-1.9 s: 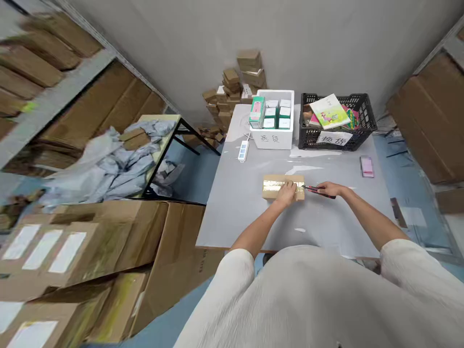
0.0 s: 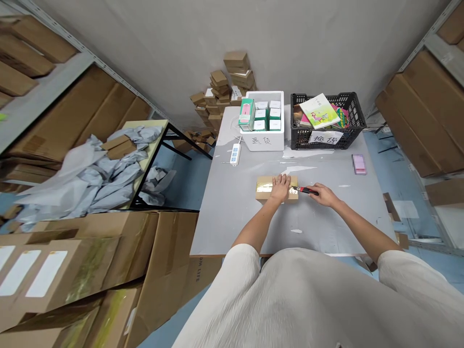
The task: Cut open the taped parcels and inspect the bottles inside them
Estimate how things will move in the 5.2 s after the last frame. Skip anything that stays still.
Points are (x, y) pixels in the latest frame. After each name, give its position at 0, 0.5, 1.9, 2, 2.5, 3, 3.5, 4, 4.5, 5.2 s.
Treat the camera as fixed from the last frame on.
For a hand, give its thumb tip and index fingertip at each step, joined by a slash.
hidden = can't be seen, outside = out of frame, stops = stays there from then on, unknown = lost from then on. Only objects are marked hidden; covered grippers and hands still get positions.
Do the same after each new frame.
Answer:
small brown cardboard parcel: (276, 188) (277, 187) (277, 191) (277, 192) (278, 191) (275, 191) (274, 190) (267, 188) stops
red and black utility knife: (308, 191) (309, 191) (307, 179) (300, 178) (293, 185) (284, 174) (283, 169) (291, 182) (298, 187) (298, 186)
left hand: (289, 186)/(291, 175) (289, 186)/(291, 176) (290, 193)/(289, 180) (288, 198)/(286, 183) (269, 200)/(266, 188) (275, 197)/(272, 189) (289, 204)/(278, 187) (266, 203)/(274, 184) (275, 199)/(279, 187) (275, 204)/(280, 192)
right hand: (310, 194)/(305, 187) (310, 194)/(306, 188) (308, 184)/(306, 178) (300, 182)/(298, 177) (294, 190)/(294, 187) (283, 178)/(285, 176) (281, 173)/(284, 172) (289, 185)/(291, 186) (298, 186)/(299, 189) (300, 187)/(297, 186)

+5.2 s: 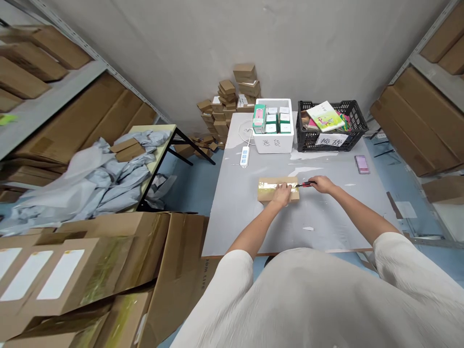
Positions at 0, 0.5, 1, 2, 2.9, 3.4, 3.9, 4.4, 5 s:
red and black utility knife: (308, 184) (306, 184) (315, 190) (311, 188) (308, 184) (310, 183) (312, 181) (319, 174) (325, 189)
left hand: (288, 201)/(292, 189) (288, 202)/(291, 190) (287, 201)/(290, 191) (287, 190)/(287, 181) (287, 187)/(287, 178) (286, 188)/(287, 180) (286, 187)/(287, 179) (286, 189)/(287, 181) (288, 193)/(285, 182)
right hand: (311, 184)/(307, 184) (307, 184)/(304, 185) (309, 196)/(309, 196) (310, 196)/(306, 191) (308, 195)/(306, 190) (309, 194)/(307, 189) (309, 194)/(306, 189) (320, 188)/(318, 182) (319, 199)/(323, 199)

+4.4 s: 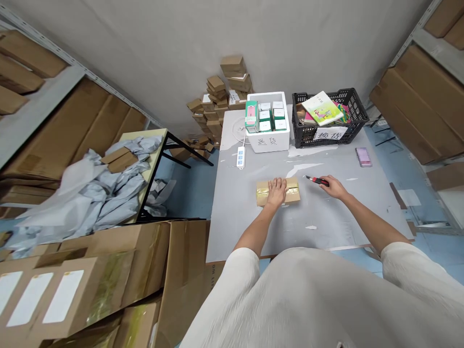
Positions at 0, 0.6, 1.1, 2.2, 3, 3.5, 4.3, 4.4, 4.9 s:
small brown cardboard parcel: (278, 191) (279, 193) (278, 193) (284, 195) (285, 192) (285, 195) stops
red and black utility knife: (319, 181) (324, 193) (322, 189) (317, 199) stops
left hand: (286, 189)/(286, 180) (288, 193)/(285, 182) (285, 194)/(283, 184) (272, 204)/(264, 193) (264, 199)/(265, 202) (275, 215)/(280, 200) (272, 211)/(270, 185) (274, 209)/(271, 184) (270, 215)/(269, 185)
right hand: (321, 185)/(319, 179) (321, 195)/(325, 195) (317, 190)/(320, 189) (302, 180)/(301, 182) (300, 184)/(299, 176) (294, 189)/(296, 177) (299, 189)/(300, 175) (302, 187)/(302, 174) (318, 192)/(317, 183)

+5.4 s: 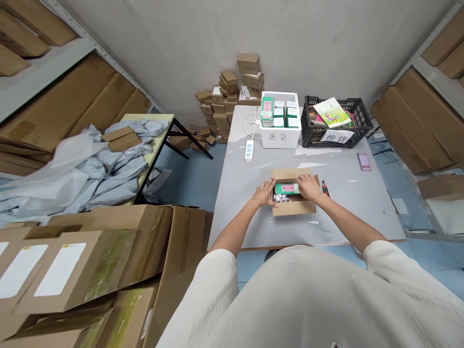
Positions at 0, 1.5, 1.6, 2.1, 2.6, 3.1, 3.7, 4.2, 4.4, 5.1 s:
small brown cardboard parcel: (294, 192) (293, 191) (293, 190) (291, 184) (289, 165) (292, 154) stops
green and white product box: (289, 189) (285, 188) (286, 186) (298, 172) (298, 181) (292, 186) (291, 192) stops
left hand: (278, 208)/(276, 179) (279, 207)/(275, 178) (279, 207)/(275, 178) (282, 200)/(275, 174) (280, 179)/(271, 160) (278, 166)/(273, 156) (276, 186)/(280, 179) (293, 199)/(285, 183) stops
right hand: (301, 185)/(296, 184) (293, 194)/(288, 183) (294, 192)/(290, 181) (300, 180)/(304, 165) (301, 188)/(304, 174) (296, 192)/(296, 179) (293, 198)/(293, 185) (293, 197)/(295, 183) (295, 197)/(296, 184) (295, 195)/(293, 190)

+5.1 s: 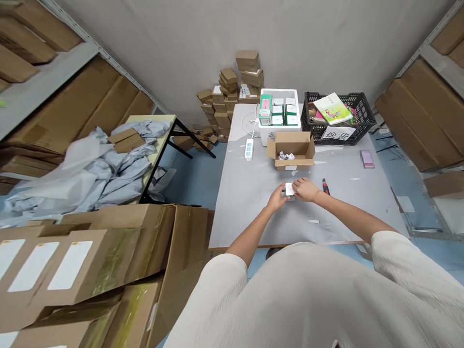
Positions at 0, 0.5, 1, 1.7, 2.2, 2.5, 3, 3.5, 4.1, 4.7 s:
cream bottle with loop strap: hidden hidden hidden hidden (290, 191) (290, 191) (289, 190) (288, 190) (290, 185) (292, 178)
left hand: (290, 198)/(287, 182) (288, 198)/(287, 183) (288, 199)/(286, 184) (289, 199)/(291, 184) (288, 199)/(290, 187) (291, 199)/(285, 189) (289, 199)/(285, 191) (289, 199)/(284, 192) (289, 197)/(286, 181) (288, 197)/(284, 176)
right hand: (294, 194)/(292, 189) (292, 196)/(290, 190) (295, 179)/(291, 177) (293, 192)/(288, 183) (299, 187)/(295, 184) (299, 188)/(293, 185) (289, 194)/(293, 189) (290, 197)/(290, 188) (290, 189)/(294, 182) (295, 174)/(300, 171)

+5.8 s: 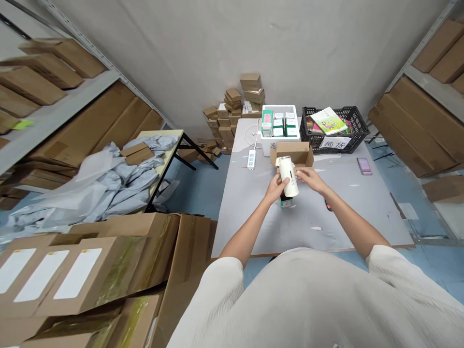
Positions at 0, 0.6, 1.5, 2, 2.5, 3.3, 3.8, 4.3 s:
left hand: (289, 177)/(287, 173) (287, 167)/(283, 169) (285, 167)/(277, 166) (285, 166)/(280, 166) (287, 167)/(283, 168) (282, 166)/(281, 167) (274, 162)/(279, 168) unknown
right hand: (295, 171)/(293, 172) (285, 188)/(289, 179) (290, 183)/(288, 179) (289, 183)/(289, 178) (285, 186)/(289, 178) (292, 177)/(286, 180) stops

